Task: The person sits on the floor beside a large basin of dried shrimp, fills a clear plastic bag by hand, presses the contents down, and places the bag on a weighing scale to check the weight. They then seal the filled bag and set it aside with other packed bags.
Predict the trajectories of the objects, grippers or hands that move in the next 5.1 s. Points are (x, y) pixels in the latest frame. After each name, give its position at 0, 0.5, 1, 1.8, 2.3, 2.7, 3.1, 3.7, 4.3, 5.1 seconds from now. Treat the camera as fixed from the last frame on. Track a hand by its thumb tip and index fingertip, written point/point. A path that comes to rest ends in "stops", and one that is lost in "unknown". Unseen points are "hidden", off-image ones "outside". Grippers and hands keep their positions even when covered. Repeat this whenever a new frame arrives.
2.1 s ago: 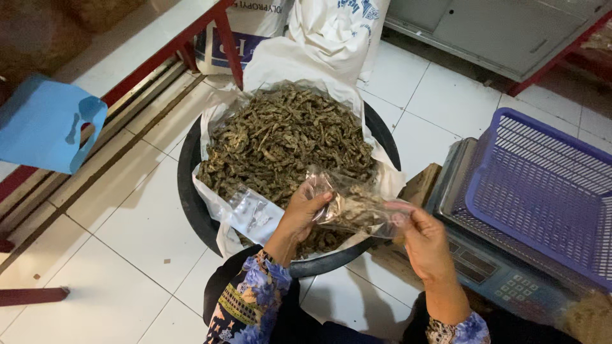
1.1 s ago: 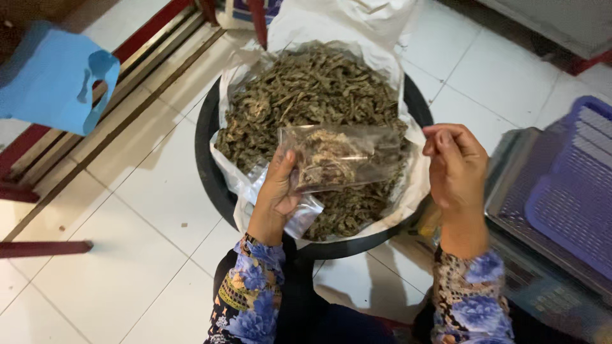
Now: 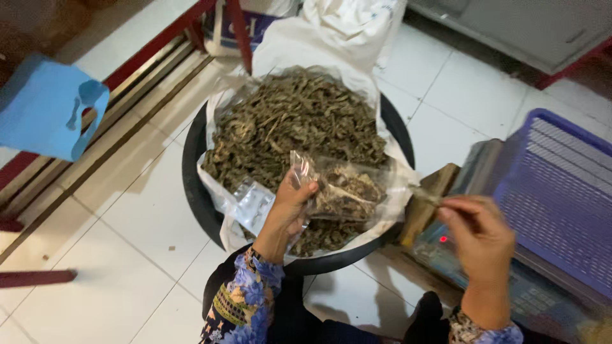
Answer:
clear plastic bag of dried shrimp: (348, 191) (361, 205) (386, 223) outside (558, 242) (564, 246) stops
thin dried shrimp piece: (427, 197) (399, 199) hidden hidden hidden hidden hidden hidden hidden hidden
left hand: (316, 182)/(310, 165) (339, 196)/(337, 177) (352, 201)/(360, 188) (377, 197)/(386, 205) (351, 186)/(358, 191) (350, 189)/(357, 194) (348, 187)/(354, 192) (284, 158)/(292, 159) (257, 159)/(264, 158) (281, 154)/(287, 156)
right hand: (440, 210)/(442, 201) (407, 215)/(405, 204) (434, 248)/(430, 234) outside (605, 251)/(611, 255) (597, 270)/outside outside (443, 286)/(458, 280) (339, 198)/(350, 192) (599, 310)/outside

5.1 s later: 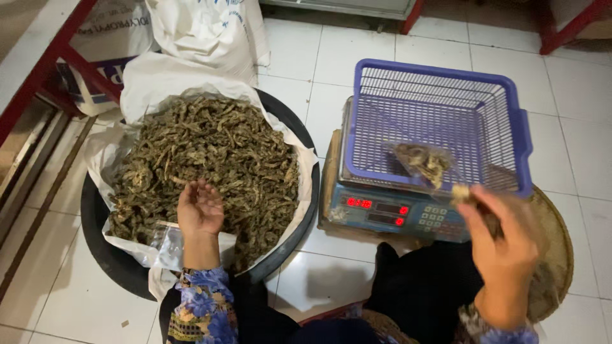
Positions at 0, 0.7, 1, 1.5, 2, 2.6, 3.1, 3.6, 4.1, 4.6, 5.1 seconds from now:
clear plastic bag of dried shrimp: (422, 163) (422, 163) (422, 163) (422, 163) (428, 161) (586, 229) (502, 227) hidden hidden hidden hidden
small dried shrimp piece: (462, 193) (496, 208) hidden hidden hidden hidden hidden hidden hidden hidden hidden
left hand: (187, 185)/(193, 185) (177, 187)/(184, 185) (174, 188)/(180, 188) (171, 190)/(178, 189) (172, 186)/(179, 186) (167, 202)/(173, 206) (144, 237)/(152, 236) (192, 221)/(193, 222) (239, 248)/(211, 232) (214, 245)/(208, 239) (206, 242)/(200, 246)
right hand: (454, 204)/(467, 190) (497, 215)/(508, 212) (527, 216)/(535, 209) (500, 194)/(511, 187) (461, 157)/(466, 160) outside (482, 217)/(485, 219) (519, 243)/(522, 243) (505, 234)/(506, 230) (423, 225)/(423, 224) (419, 224)/(417, 222)

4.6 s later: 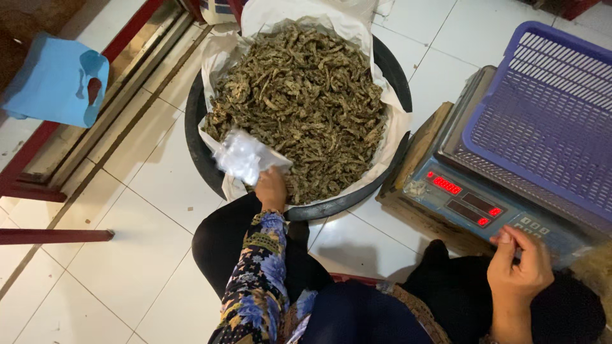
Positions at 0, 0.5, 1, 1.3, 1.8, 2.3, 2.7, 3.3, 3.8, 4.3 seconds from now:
clear plastic bag with small white label: hidden (246, 157) (258, 157) (273, 151) (351, 171) (351, 161) (360, 159) (363, 153) (335, 161) (344, 173)
left hand: (278, 175)/(274, 168) (273, 169)/(267, 171) (264, 143)/(264, 143) (280, 128)/(267, 139) (348, 148)/(346, 160) (346, 144)/(351, 151) (361, 160)/(355, 157) (378, 192)/(374, 185) (309, 129)/(319, 131) (307, 140)/(324, 130)
right hand: (506, 235)/(506, 234) (502, 233)/(500, 230) (496, 233)/(496, 231) (481, 226)/(482, 223) (359, 169)/(361, 157) (365, 160)/(360, 157) (372, 177)/(368, 168) (379, 171)/(376, 153) (356, 195)/(347, 173) (343, 198)/(338, 173)

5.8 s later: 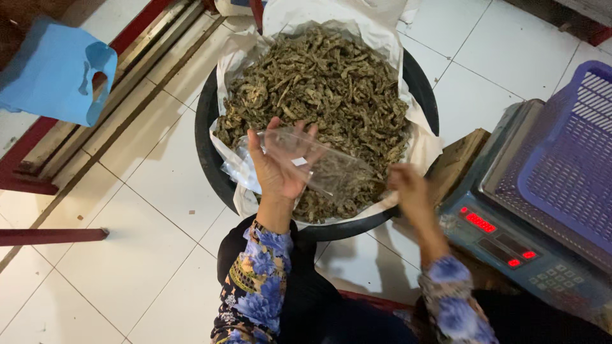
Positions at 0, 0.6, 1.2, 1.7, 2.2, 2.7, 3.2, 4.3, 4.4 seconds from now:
clear plastic bag with small white label: (316, 162) (309, 159) (314, 156) (336, 143) (340, 143) (347, 153) (346, 152) (361, 138) (376, 136)
handful of dried shrimp: hidden hidden (366, 182) (437, 144) (383, 157) (378, 158) (365, 149) hidden hidden
left hand: (252, 133)/(279, 122) (245, 131)/(279, 122) (257, 133)/(289, 125) (278, 133)/(321, 128) (286, 135)/(327, 127) (285, 140)/(326, 133) (290, 141)/(334, 132) (331, 142)/(345, 145) (345, 138)/(354, 140)
right hand: (393, 174)/(389, 167) (344, 203)/(349, 185) (358, 191)/(361, 176) (424, 167)/(453, 145) (373, 192)/(382, 174) (395, 186)/(395, 148) (373, 157)/(372, 131) (380, 116)/(378, 111) (405, 108)/(400, 106)

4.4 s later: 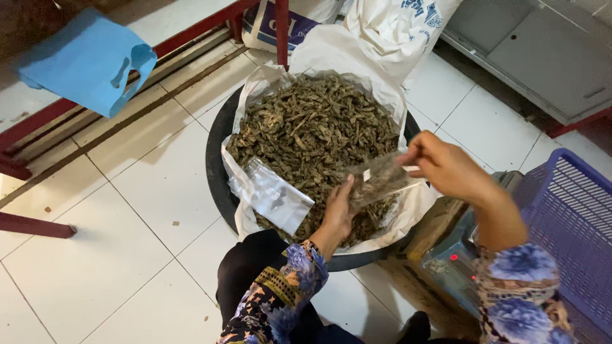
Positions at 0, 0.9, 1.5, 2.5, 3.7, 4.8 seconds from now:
clear plastic bag with small white label: (381, 179) (366, 163) (322, 143) (339, 159) (371, 196) (353, 184)
handful of dried shrimp: hidden hidden hidden (396, 200) (411, 209) hidden
left hand: (350, 176)/(355, 179) (325, 168)/(331, 160) (272, 159)/(292, 147) (303, 163)/(306, 158) (344, 185)/(346, 173) (315, 175)/(323, 168)
right hand: (414, 158)/(410, 157) (436, 153)/(423, 136) (333, 193)/(336, 174) (392, 199)/(393, 178) (436, 212)/(424, 198) (403, 187)/(385, 174)

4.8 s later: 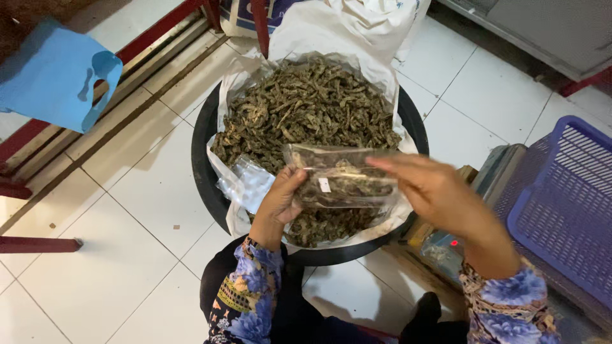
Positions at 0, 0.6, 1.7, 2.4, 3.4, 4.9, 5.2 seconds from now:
clear plastic bag with small white label: (340, 177) (297, 152) (298, 148) (347, 173) (341, 173) (240, 137) (246, 134)
left hand: (303, 169)/(311, 160) (239, 167)/(260, 153) (244, 163)/(269, 150) (314, 169)/(315, 158) (312, 168)/(319, 164) (181, 174)/(205, 149) (191, 162)/(215, 139)
right hand: (390, 176)/(370, 164) (327, 171)/(324, 167) (313, 184)/(308, 180) (431, 187)/(426, 162) (378, 171)/(364, 161) (301, 132)/(293, 121) (331, 176)/(334, 169)

